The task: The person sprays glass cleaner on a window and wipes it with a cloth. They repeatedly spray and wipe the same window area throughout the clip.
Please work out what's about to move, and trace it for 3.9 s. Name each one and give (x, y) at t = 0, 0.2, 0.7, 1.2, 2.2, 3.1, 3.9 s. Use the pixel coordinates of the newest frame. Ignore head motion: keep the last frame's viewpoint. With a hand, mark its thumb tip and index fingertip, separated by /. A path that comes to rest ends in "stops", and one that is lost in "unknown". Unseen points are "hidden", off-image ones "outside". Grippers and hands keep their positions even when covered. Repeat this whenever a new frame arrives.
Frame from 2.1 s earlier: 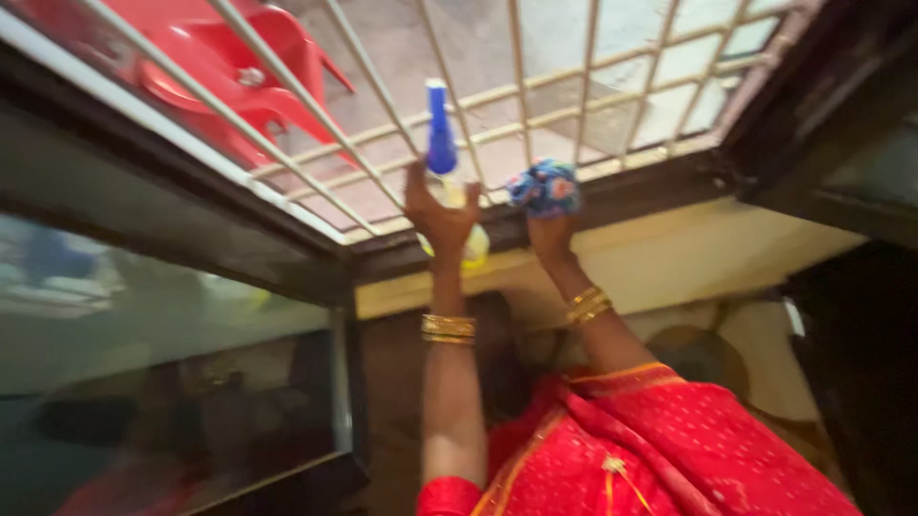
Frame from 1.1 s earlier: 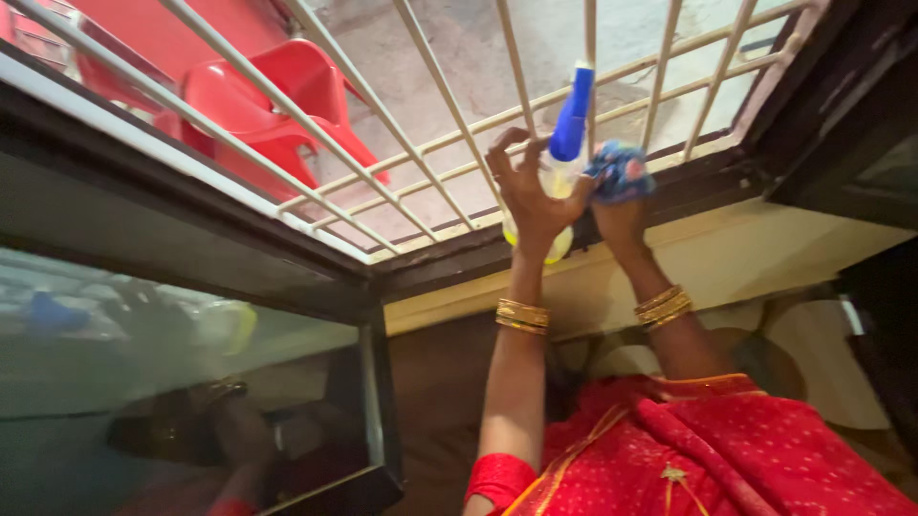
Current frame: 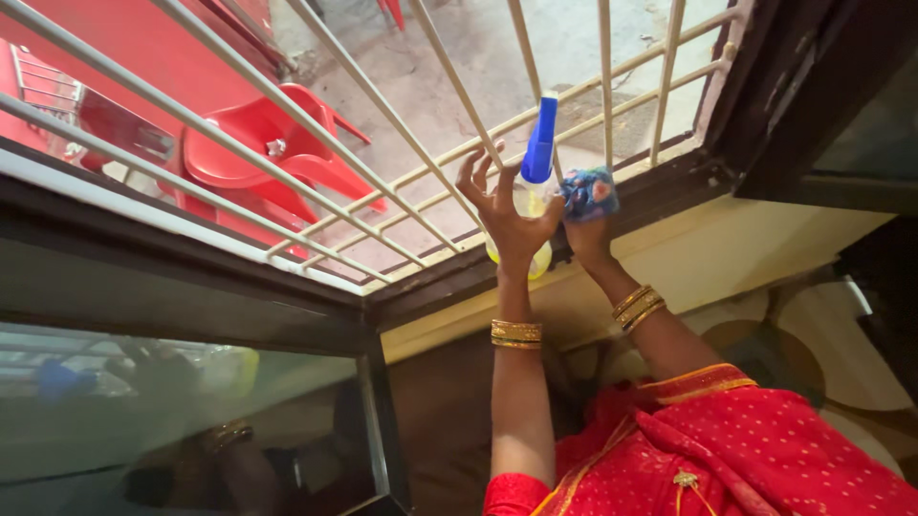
spray bottle with blue nozzle: (529, 196) (534, 198) (558, 181) (557, 166) (563, 160) (559, 158) (574, 154)
blue floral cloth: (588, 193) (598, 196) (625, 137) (627, 131) (624, 172) (659, 173) (689, 146)
left hand: (555, 188)/(521, 159) (562, 197)/(523, 168) (587, 177)/(550, 145) (585, 163)/(546, 131) (586, 155)/(556, 116) (581, 155)/(549, 123) (600, 145)/(560, 129)
right hand: (556, 195)/(573, 182) (571, 193)/(582, 182) (607, 140)/(621, 120) (596, 146)/(620, 128) (603, 169)/(609, 160) (633, 166)/(635, 165) (663, 138)/(677, 128)

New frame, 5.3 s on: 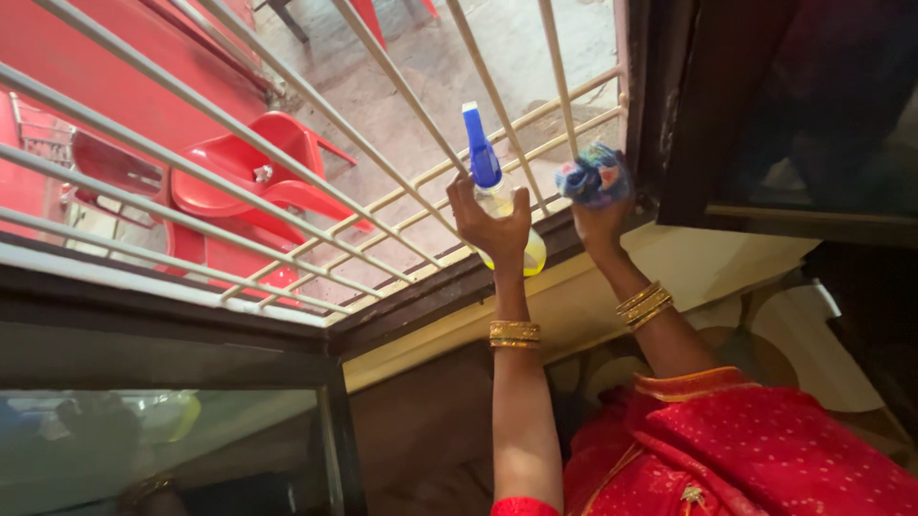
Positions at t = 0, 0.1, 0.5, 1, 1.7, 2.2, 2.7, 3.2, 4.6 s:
spray bottle with blue nozzle: (495, 196) (495, 197) (493, 193) (496, 197) (498, 195) (509, 205) (603, 207) (617, 214) (719, 249)
blue floral cloth: (594, 176) (591, 158) (580, 186) (576, 193) (697, 164) (658, 188) (786, 14) (710, 206) outside
left hand: (519, 186)/(481, 174) (520, 187)/(482, 176) (519, 187)/(480, 175) (519, 188)/(479, 176) (524, 187)/(485, 173) (538, 194)/(490, 184) (632, 206)/(605, 171) (644, 215)/(631, 173) (777, 245)/(759, 169)
right hand: (576, 179)/(596, 167) (573, 166)/(597, 153) (574, 181)/(569, 176) (572, 195)/(574, 180) (633, 143)/(656, 107) (633, 192)/(680, 156) (729, 32)/outside (678, 198)/(736, 171) outside

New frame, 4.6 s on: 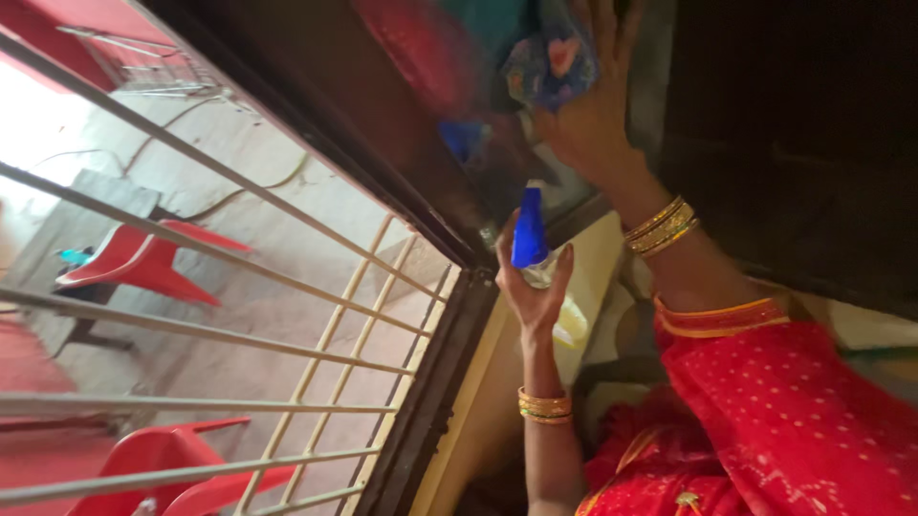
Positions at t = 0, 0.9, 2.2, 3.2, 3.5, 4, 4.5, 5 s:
spray bottle with blue nozzle: (541, 272) (636, 231) (637, 226) (626, 211) (625, 210) (635, 226) (640, 260) (631, 302)
blue floral cloth: (551, 66) (658, 12) (652, 88) (652, 47) (651, 154) (655, 67) (656, 88) (668, 169)
left hand: (566, 245)/(516, 212) (661, 204)/(611, 187) (658, 196)/(618, 188) (649, 184)/(617, 179) (647, 183)/(618, 176) (654, 196)/(626, 193) (659, 230)/(632, 231) (652, 273)/(623, 272)
right hand: (539, 66)/outside (614, 37)/(633, 19) (608, 105)/(657, 60) (598, 69)/(663, 25) (614, 155)/(646, 131) (619, 95)/(680, 50) (614, 114)/(647, 78) (641, 180)/(656, 168)

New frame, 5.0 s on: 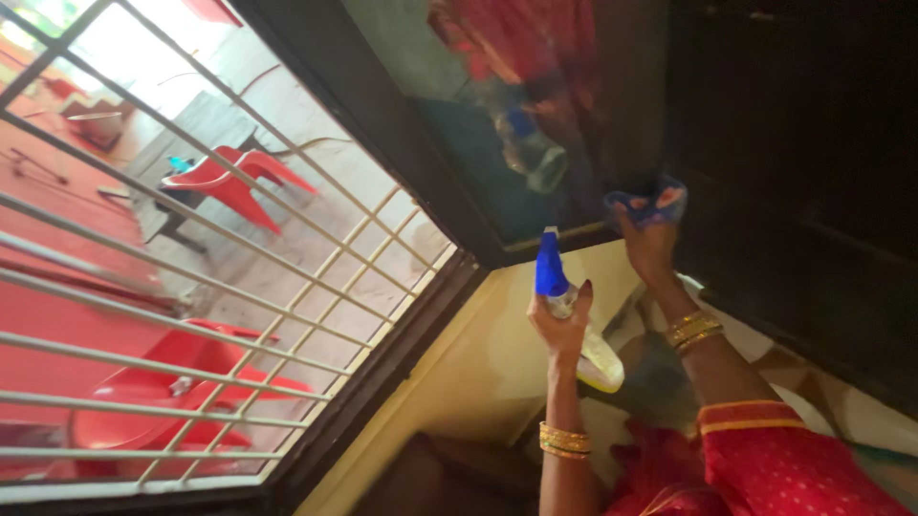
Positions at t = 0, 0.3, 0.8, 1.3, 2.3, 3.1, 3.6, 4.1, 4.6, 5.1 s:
spray bottle with blue nozzle: (565, 305) (556, 308) (540, 292) (526, 280) (516, 269) (456, 270) (455, 264) (474, 251) (477, 249) (484, 257)
blue floral cloth: (647, 204) (645, 99) (588, 188) (489, 119) (548, 100) (507, 109) (518, 222) (526, 86) (580, 189) (527, 152)
left hand: (588, 286)/(568, 279) (577, 285)/(557, 282) (561, 267)/(542, 262) (541, 250)/(516, 249) (532, 242)/(505, 234) (476, 250)/(457, 243) (477, 248)/(454, 234) (498, 237)/(475, 216) (502, 235)/(483, 218) (506, 247)/(477, 226)
right hand: (620, 208)/(638, 200) (603, 114)/(630, 100) (569, 201)/(575, 158) (485, 136)/(475, 101) (525, 126)/(585, 56) (486, 140)/(528, 86) (512, 231)/(504, 213) (510, 99)/(549, 52) (551, 191)/(606, 161) (521, 174)/(544, 129)

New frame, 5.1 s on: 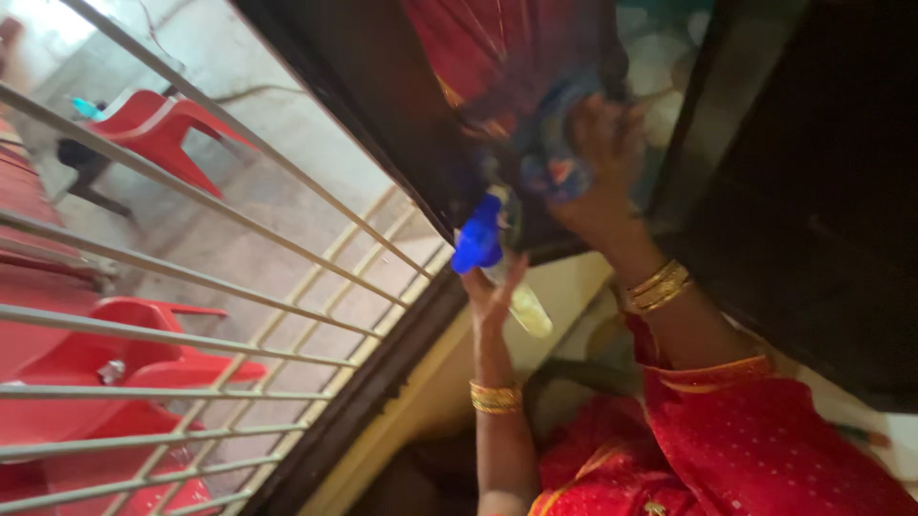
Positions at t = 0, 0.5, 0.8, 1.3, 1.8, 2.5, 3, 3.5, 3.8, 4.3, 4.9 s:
blue floral cloth: (559, 143) (604, 92) (514, 171) (510, 171) (520, 201) (582, 91) (620, 203) (628, 77) (636, 136) (633, 124) (622, 186)
left hand: (524, 257)/(489, 229) (522, 255)/(490, 224) (514, 256)/(489, 231) (499, 264)/(478, 230) (505, 271)/(485, 237) (528, 258)/(495, 227) (532, 260)/(489, 227) (529, 260)/(492, 226) (532, 260)/(486, 225) (529, 260)/(499, 229) (522, 264)/(507, 247)
right hand: (548, 170)/(585, 116) (573, 116)/(637, 49) (515, 187)/(499, 157) (523, 191)/(494, 166) (508, 231)/(501, 196) (557, 105)/(610, 39) (587, 211)/(652, 182) (598, 107)/(688, 56) (598, 155)/(668, 122) (596, 147)/(657, 95) (585, 196)/(652, 161)

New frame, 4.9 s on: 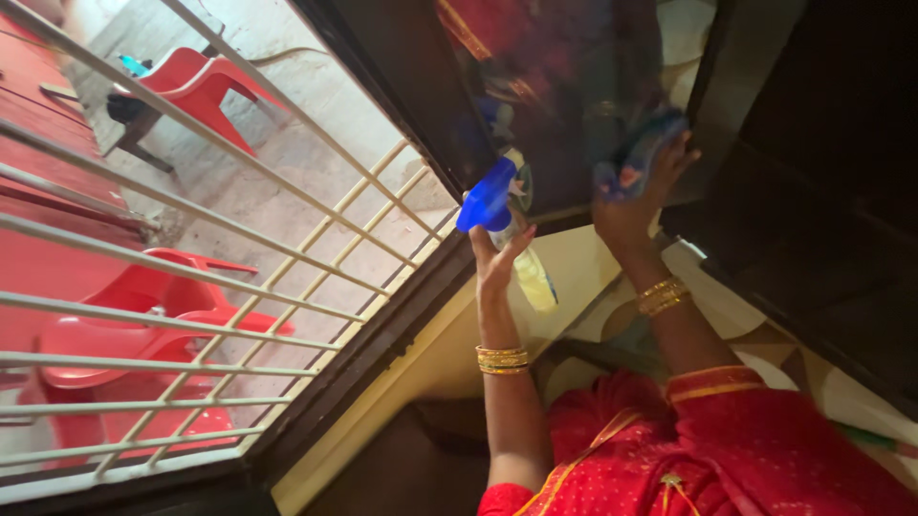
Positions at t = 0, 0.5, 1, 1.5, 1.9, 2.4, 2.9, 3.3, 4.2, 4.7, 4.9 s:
blue floral cloth: (641, 156) (520, 63) (545, 202) (496, 76) (529, 156) (563, 109) (615, 140) (639, 145) (637, 170) (555, 77) (537, 154)
left hand: (530, 232)/(516, 214) (515, 238)/(496, 203) (516, 236)/(497, 202) (506, 236)/(491, 197) (513, 238)/(497, 206) (510, 230)/(490, 203) (528, 229)/(508, 207) (537, 222)/(494, 191) (544, 216)/(499, 187) (535, 222)/(502, 187) (530, 225)/(499, 193)
right hand: (602, 165)/(675, 131) (513, 79)/(534, 16) (542, 215)/(526, 191) (509, 114)/(491, 73) (522, 181)/(511, 153) (551, 123)/(545, 83) (567, 156)/(651, 116) (593, 161)/(664, 116) (600, 186)/(653, 144) (537, 85)/(569, 23) (531, 172)/(529, 141)

